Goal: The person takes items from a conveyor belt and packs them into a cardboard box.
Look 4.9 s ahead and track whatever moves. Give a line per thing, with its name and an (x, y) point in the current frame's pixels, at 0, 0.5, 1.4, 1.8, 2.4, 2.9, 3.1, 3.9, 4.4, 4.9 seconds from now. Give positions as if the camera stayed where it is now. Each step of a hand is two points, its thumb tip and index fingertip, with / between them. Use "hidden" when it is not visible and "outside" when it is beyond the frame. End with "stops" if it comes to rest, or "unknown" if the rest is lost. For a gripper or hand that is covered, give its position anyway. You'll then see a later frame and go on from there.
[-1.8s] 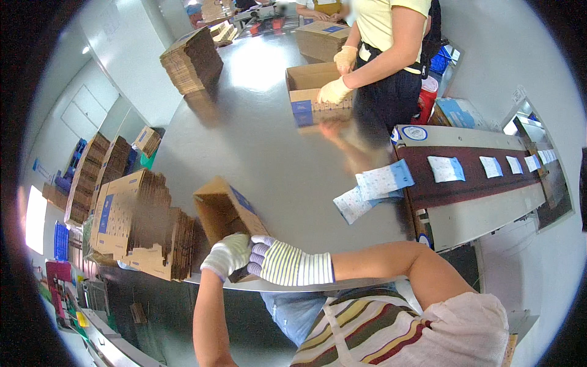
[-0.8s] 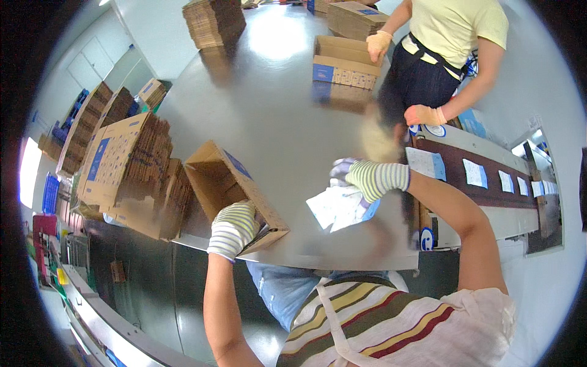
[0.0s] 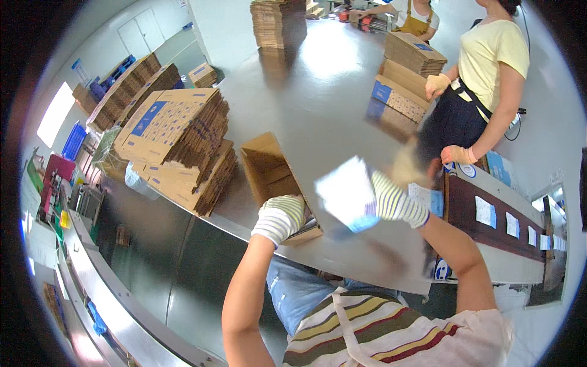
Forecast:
brown cardboard box with blue label: (278, 183) (286, 191) (284, 184) (283, 179) (305, 174) (305, 176) (314, 175) (288, 182) stops
bunch of white and blue packets: (349, 194) (267, 175) (291, 208) hidden hidden hidden hidden hidden hidden hidden
left hand: (304, 213)/(296, 209) (313, 204)/(309, 197) (299, 189)/(295, 188) (305, 192)/(296, 183) (320, 183)/(317, 178) (318, 182)/(314, 176) (324, 182)/(320, 175) (294, 190)/(290, 180) stops
right hand: (353, 213)/(344, 178) (279, 188)/(277, 163) (290, 243)/(295, 225) (290, 241)/(287, 223) (292, 208)/(292, 205) (240, 192)/(247, 182) (238, 189)/(247, 178) (220, 191)/(226, 183) (233, 197)/(241, 188) (234, 200)/(242, 190)

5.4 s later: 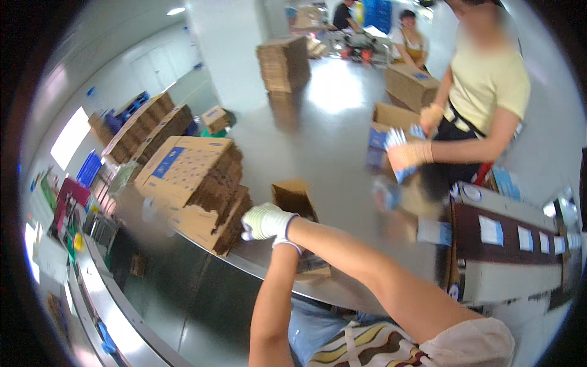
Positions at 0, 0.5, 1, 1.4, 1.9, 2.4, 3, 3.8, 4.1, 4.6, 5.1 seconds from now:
brown cardboard box with blue label: (300, 225) (336, 219) (343, 227) (343, 225) (343, 221) (327, 221) (309, 233) (310, 222) (345, 108) (356, 55) (356, 55)
brown cardboard box with blue label: (182, 168) (182, 168) (182, 168) (182, 168) (182, 168) (182, 168) (182, 168) (182, 168) (182, 168) (179, 168) (217, 155)
bunch of white and blue packets: (434, 231) (434, 231) (434, 231) (434, 231) (437, 225) (403, 262) (279, 201) (310, 204) hidden hidden hidden
left hand: (303, 233)/(298, 227) (302, 231)/(299, 230) (296, 234)/(294, 230) (296, 234)/(294, 230) (299, 235)/(297, 229) (302, 233)/(300, 231) (318, 242)/(312, 230) (269, 220)/(275, 213) (227, 243)/(229, 229) (197, 198)/(184, 184) (167, 238)/(161, 225)
right hand: (245, 236)/(252, 228) (355, 256)/(359, 241) (390, 261)/(393, 247) (512, 228)/(514, 220) (455, 227)/(451, 213) (405, 272)/(403, 248) (290, 212)/(293, 179) (308, 281)/(291, 267) (320, 144)/(318, 121) (325, 226)/(327, 209) (334, 201)/(335, 189)

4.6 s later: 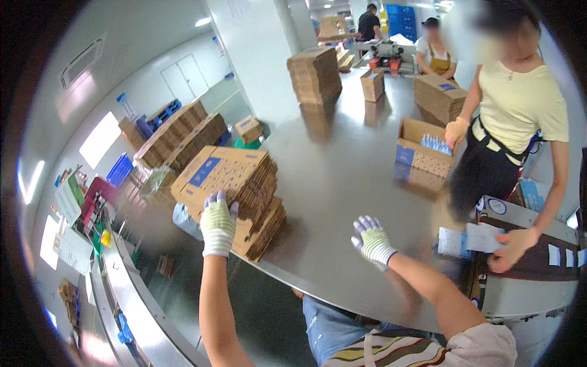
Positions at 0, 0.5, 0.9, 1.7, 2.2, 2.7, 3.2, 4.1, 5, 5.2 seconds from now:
brown cardboard box with blue label: (218, 176) (261, 169) (338, 238) (333, 252) (329, 243) (319, 237) (354, 248) (340, 230) stops
bunch of white and blue packets: hidden hidden hidden (455, 243) (455, 243) (455, 243) (455, 243) (425, 255) (336, 244) (340, 254)
left hand: (236, 205)/(224, 191) (210, 242)/(206, 230) (281, 253)/(272, 242) (301, 269)/(300, 232) (347, 262)/(317, 272) (331, 253)/(318, 232) (341, 285)/(345, 280) (349, 276)/(336, 269) (346, 245)/(342, 237) (339, 223)/(337, 220)
right hand: (356, 238)/(360, 221) (367, 214)/(368, 202) (403, 195)/(396, 194) (358, 255)/(367, 240) (356, 253)/(370, 242) (358, 226)/(361, 205) (349, 268)/(348, 249) (441, 258)/(440, 247) (351, 261)/(344, 229) (345, 271)/(342, 234)

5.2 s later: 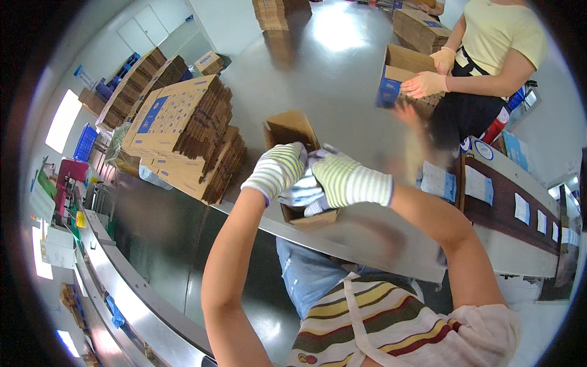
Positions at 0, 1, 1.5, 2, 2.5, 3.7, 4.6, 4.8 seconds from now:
brown cardboard box with blue label: (300, 167) (304, 175) (302, 171) (296, 170) (299, 173) (301, 180) stops
bunch of white and blue packets: (438, 182) (438, 182) (440, 182) (375, 178) (285, 160) (296, 213) (303, 213) (307, 215)
bunch of white and blue packets: hidden hidden hidden hidden (440, 183) (440, 183) (430, 188) (409, 218)
left hand: (302, 153)/(299, 150) (317, 199)/(306, 193) (321, 200)/(310, 188) (326, 199)/(311, 192) (327, 192)/(315, 184) (299, 193)/(294, 175) (304, 192)/(299, 175) (307, 190)/(302, 177)
right hand: (312, 210)/(306, 166) (374, 194)/(379, 162) (451, 178)/(443, 161) (379, 179)/(374, 161) (304, 172)/(298, 138) (360, 217)/(361, 195) (433, 198)/(434, 178) (409, 218)/(411, 202)

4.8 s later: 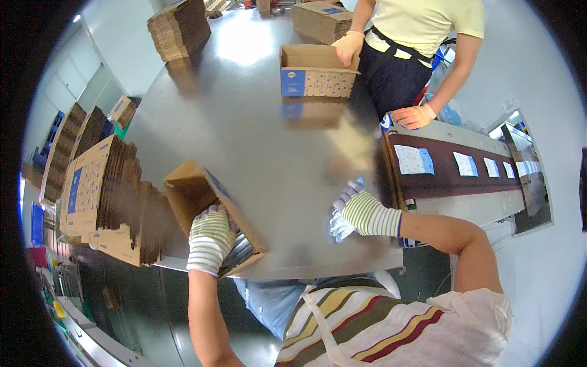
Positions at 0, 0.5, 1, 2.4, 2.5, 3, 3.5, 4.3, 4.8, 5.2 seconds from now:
brown cardboard box with blue label: (214, 218) (217, 222) (223, 211) (215, 6) (215, 6) (215, 6) hidden hidden hidden hidden
brown cardboard box with blue label: (86, 186) (86, 186) (86, 186) (85, 190) (83, 193) (80, 190) (226, 223) (218, 228) (212, 216) (190, 206)
bunch of white and blue packets: (344, 218) (179, 173) (185, 199) hidden hidden hidden hidden hidden hidden hidden
left hand: (230, 224)/(221, 212) (234, 219)/(224, 212) (243, 216)/(233, 212) (122, 154)/(116, 135) (115, 153)/(112, 140) (62, 278)/(46, 262) (160, 238)/(154, 236) (182, 238)/(167, 246) (227, 216)/(210, 207) (202, 230)/(183, 215)
right hand: (345, 216)/(342, 200) (185, 194)/(181, 152) (188, 199)/(186, 142) (239, 213)/(236, 190) (239, 214)/(236, 191) (242, 173)/(243, 156) (281, 139)/(267, 146) (244, 198)/(255, 190) (231, 186)/(234, 174) (245, 180)/(253, 139)

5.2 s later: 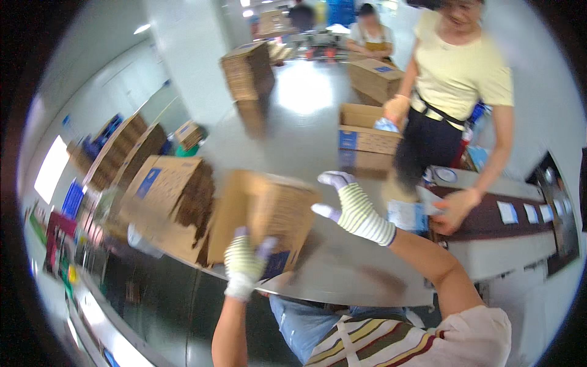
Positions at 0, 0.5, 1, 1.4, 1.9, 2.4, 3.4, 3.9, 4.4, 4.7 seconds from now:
brown cardboard box with blue label: (261, 223) (295, 247) (301, 250) (289, 233) (291, 231) stops
left hand: (271, 241)/(256, 227) (301, 279)/(306, 270) (263, 299)/(260, 277) (296, 277)/(287, 279) (287, 273)/(287, 277) (289, 275)/(288, 279) (285, 274)/(287, 279) (290, 273)/(288, 277) (315, 273)/(307, 272) (313, 272)/(305, 272)
right hand: (315, 208)/(324, 179) (286, 263)/(283, 235) (302, 279)/(306, 261) (290, 232)/(290, 234) (293, 228)/(290, 233) (293, 229)/(291, 234) (291, 230)/(288, 234) (292, 228)/(290, 233) (312, 218)/(308, 227) (310, 217)/(305, 225)

